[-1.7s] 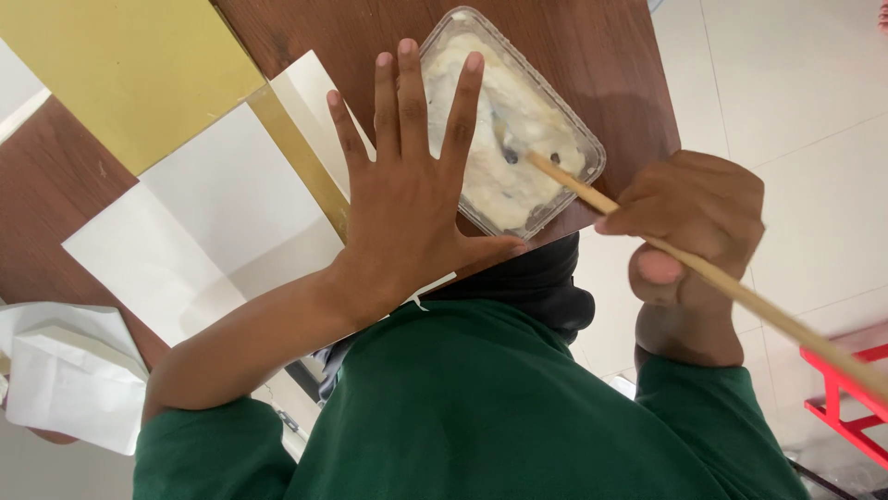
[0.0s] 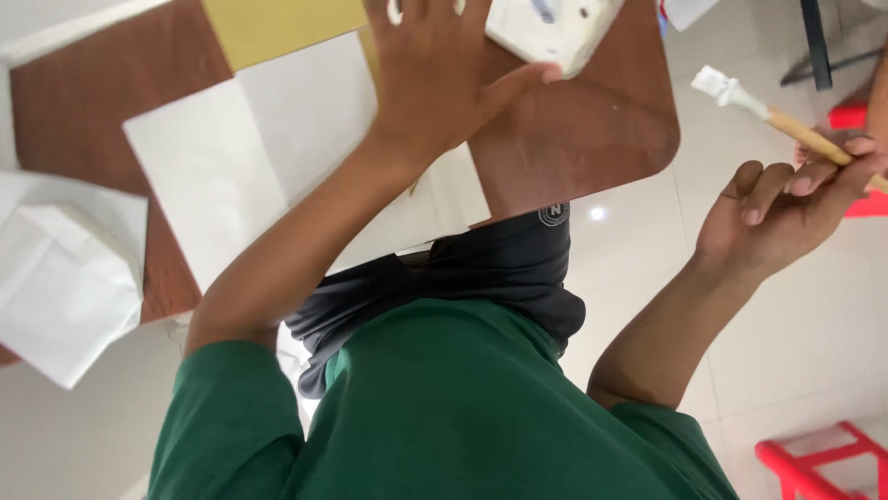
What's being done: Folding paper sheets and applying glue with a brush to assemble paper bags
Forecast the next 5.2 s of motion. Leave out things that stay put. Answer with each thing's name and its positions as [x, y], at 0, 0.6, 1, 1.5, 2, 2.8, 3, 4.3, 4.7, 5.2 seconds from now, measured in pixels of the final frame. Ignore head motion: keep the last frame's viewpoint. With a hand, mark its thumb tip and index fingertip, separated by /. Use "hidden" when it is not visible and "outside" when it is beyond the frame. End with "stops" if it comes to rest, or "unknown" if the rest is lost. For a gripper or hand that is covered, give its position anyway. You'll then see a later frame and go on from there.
wooden glue brush: [863, 169] outside outside [500, 64] [442, 109] [464, 43] [462, 77] outside [471, 26] [443, 77]
right hand: [869, 171]/[863, 129] outside outside [468, 66]/[464, 81] [412, 115]/[425, 114] [419, 48]/[429, 68] [426, 78]/[430, 75] outside [412, 21]/[421, 29] [421, 83]/[420, 74]

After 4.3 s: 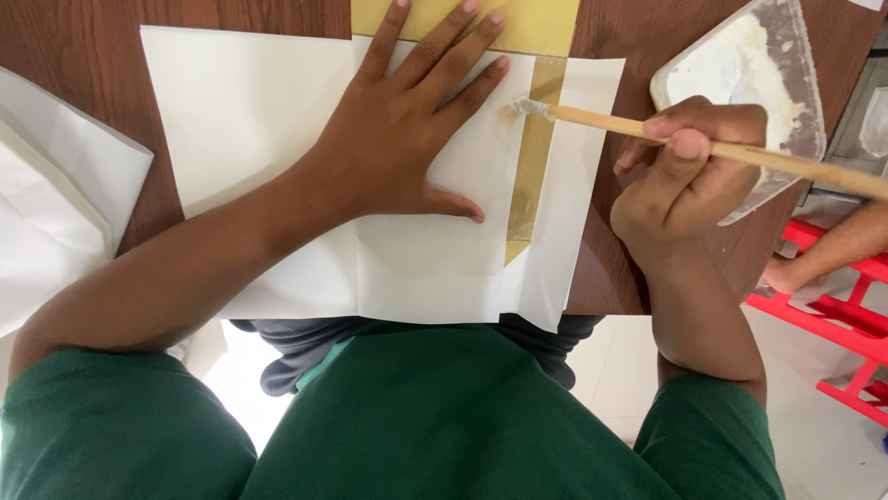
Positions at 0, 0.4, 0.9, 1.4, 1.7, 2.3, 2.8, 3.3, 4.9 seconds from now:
wooden glue brush: [721, 149] [702, 197] [638, 230] [644, 229] [690, 264] [715, 169] [694, 258] [704, 166] [833, 133]
clear plastic glue tub: [741, 100] [741, 100] [741, 100] [741, 100] [741, 100] [741, 100] [741, 100] [741, 100] [724, 115]
left hand: [493, 225]/[508, 57] [494, 225]/[505, 51] [492, 226]/[504, 51] [488, 224]/[503, 54] [488, 224]/[503, 52] [480, 239]/[503, 51] [478, 238]/[503, 51] [476, 247]/[503, 52] [484, 170]/[514, 68]
right hand: [695, 135]/[665, 124] [640, 150]/[620, 134] [613, 229]/[599, 192] [615, 217]/[601, 186] [629, 242]/[604, 216] [677, 166]/[642, 156] [627, 248]/[600, 235] [647, 166]/[608, 182] [830, 114]/[820, 134]

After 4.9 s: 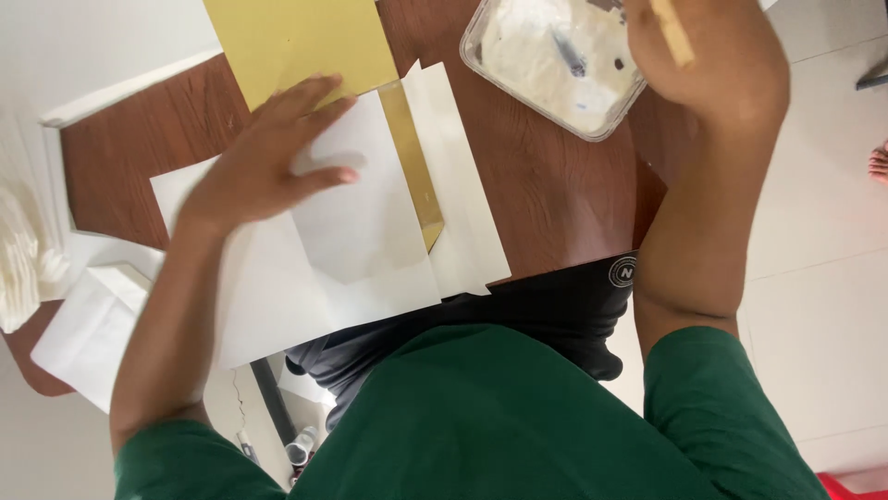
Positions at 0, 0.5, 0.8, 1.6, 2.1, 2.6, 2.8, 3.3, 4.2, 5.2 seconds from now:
wooden glue brush: [663, 11] [695, 102] [794, 142] [736, 237] [713, 267] [707, 269] [709, 265] [721, 210] [712, 213] [544, 248]
clear plastic glue tub: [555, 50] [578, 87] [578, 87] [556, 171] [566, 98] stops
left hand: [353, 174]/[354, 99] [297, 238]/[292, 191] [489, 264]/[489, 244] [560, 293]/[537, 223] [566, 288]/[525, 203] [565, 283]/[511, 194] [566, 284]/[513, 197] [566, 280]/[517, 195] [397, 221]/[358, 145] [393, 255]/[357, 125]
right hand: outside/[654, 18] [687, 134]/[658, 119] [826, 159]/[806, 147] [763, 237]/[738, 229] [620, 212]/[646, 212] [659, 234]/[662, 232] [651, 225]/[655, 227] [698, 199]/[699, 193] [719, 203]/[706, 214] [477, 251]/[496, 243]

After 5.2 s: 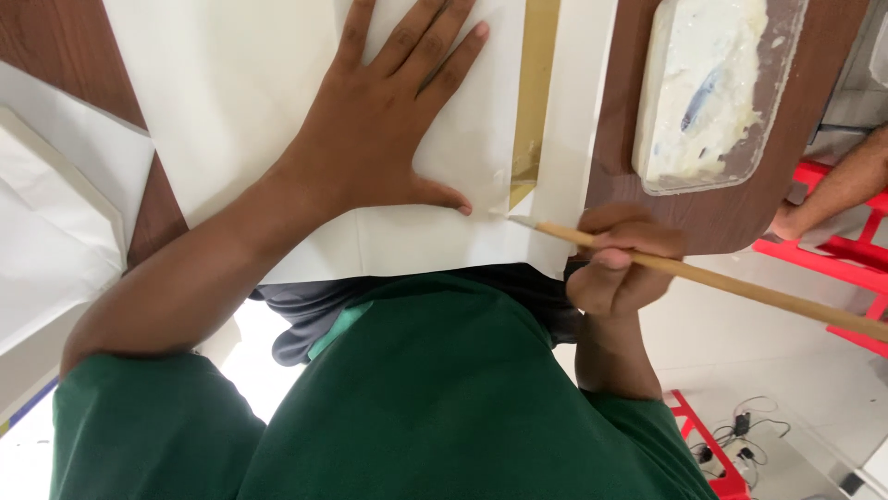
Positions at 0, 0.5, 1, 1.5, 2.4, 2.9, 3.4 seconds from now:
wooden glue brush: [694, 274] [678, 269] [680, 254] [658, 170] [650, 324] [668, 306] [671, 279]
right hand: [612, 253]/[605, 238] [610, 237]/[615, 222] [601, 221]/[603, 205] [581, 187]/[575, 196] [576, 271]/[571, 252] [601, 272]/[601, 252] [610, 264]/[602, 249]

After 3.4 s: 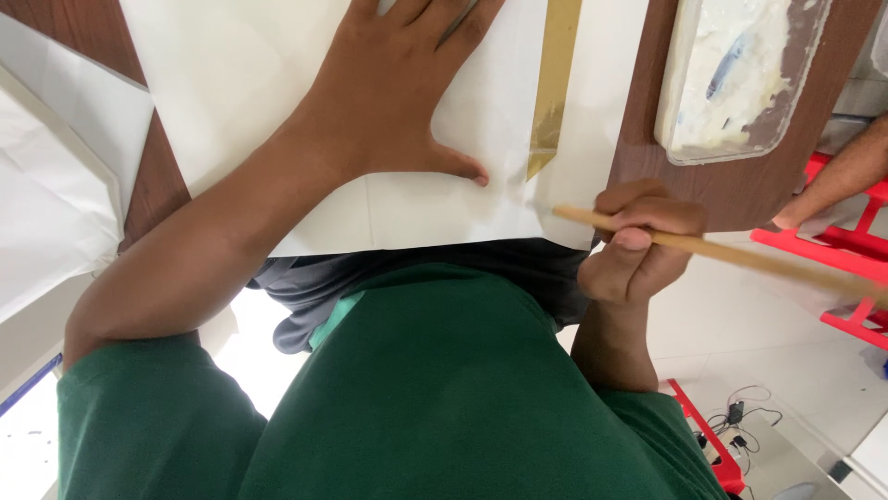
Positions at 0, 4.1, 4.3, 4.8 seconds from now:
wooden glue brush: [701, 247] [703, 288] [713, 266] [739, 278]
left hand: [481, 184]/outside [493, 190]/[494, 3] [523, 164]/outside [332, 374]/[385, 271]
right hand: [638, 231]/[625, 219] [654, 256]/[654, 241] [682, 243]/[674, 225] [707, 262]/[687, 241]

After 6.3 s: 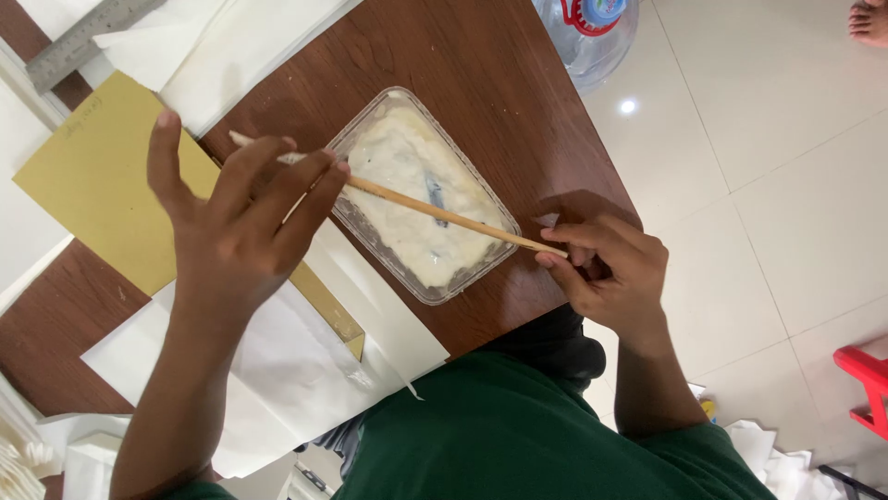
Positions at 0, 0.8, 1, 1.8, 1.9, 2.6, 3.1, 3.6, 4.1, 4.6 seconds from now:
left hand: [306, 141]/[334, 166] [261, 328]/[222, 284] [287, 332]/[231, 271] [280, 343]/[207, 273] [278, 344]/[206, 273] [275, 345]/[208, 271] [275, 345]/[205, 273] [279, 342]/[209, 273] [281, 341]/[213, 271] [276, 345]/[211, 272]
right hand: [533, 250]/[547, 232] [612, 334]/[609, 327] [446, 358]/[458, 350] [269, 321]/[278, 331] [264, 321]/[272, 331] [261, 314]/[273, 332] [296, 288]/[300, 309] [288, 290]/[291, 310] [269, 299]/[279, 315] [253, 310]/[282, 305]

